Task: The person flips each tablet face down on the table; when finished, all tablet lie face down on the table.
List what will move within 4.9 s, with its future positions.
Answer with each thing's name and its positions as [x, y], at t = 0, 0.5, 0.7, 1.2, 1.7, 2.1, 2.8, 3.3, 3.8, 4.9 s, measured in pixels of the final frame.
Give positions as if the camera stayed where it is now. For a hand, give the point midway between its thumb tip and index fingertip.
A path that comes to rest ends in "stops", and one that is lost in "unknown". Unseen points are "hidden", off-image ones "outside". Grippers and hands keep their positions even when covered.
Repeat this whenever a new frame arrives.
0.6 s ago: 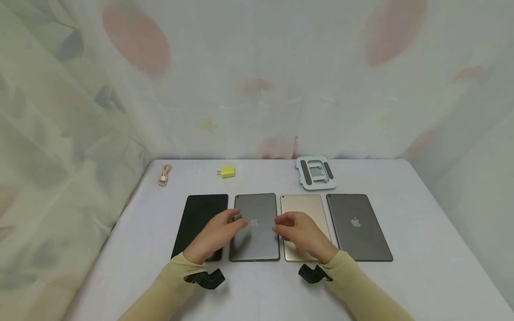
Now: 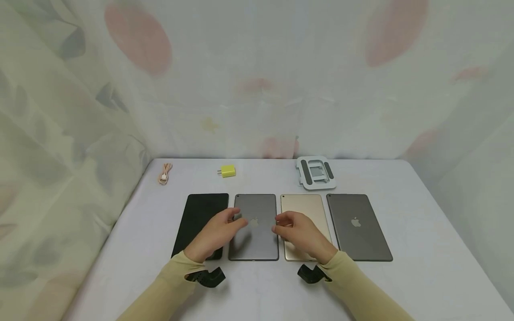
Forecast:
dark gray tablet with black screen: [202, 226] [202, 226] [202, 226] [202, 226] [202, 226] [199, 224] [204, 218] [207, 216] [207, 214] [211, 214]
left hand: [237, 216] [223, 211] [204, 213] [183, 221] [183, 218] [178, 213] [186, 200] [194, 199] [197, 197] [204, 199]
right hand: [269, 225] [238, 217] [222, 219] [205, 226] [209, 226] [209, 226] [211, 221] [211, 218] [207, 216] [205, 213]

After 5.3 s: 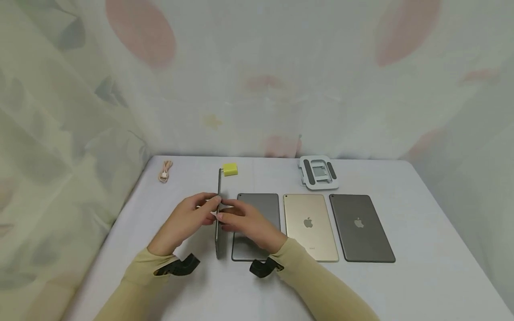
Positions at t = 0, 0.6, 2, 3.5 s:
dark gray tablet with black screen: [218, 213] [229, 215] [212, 222] [206, 224]
left hand: [212, 197] [218, 202] [201, 201] [193, 205]
right hand: [213, 208] [232, 206] [220, 219] [220, 221]

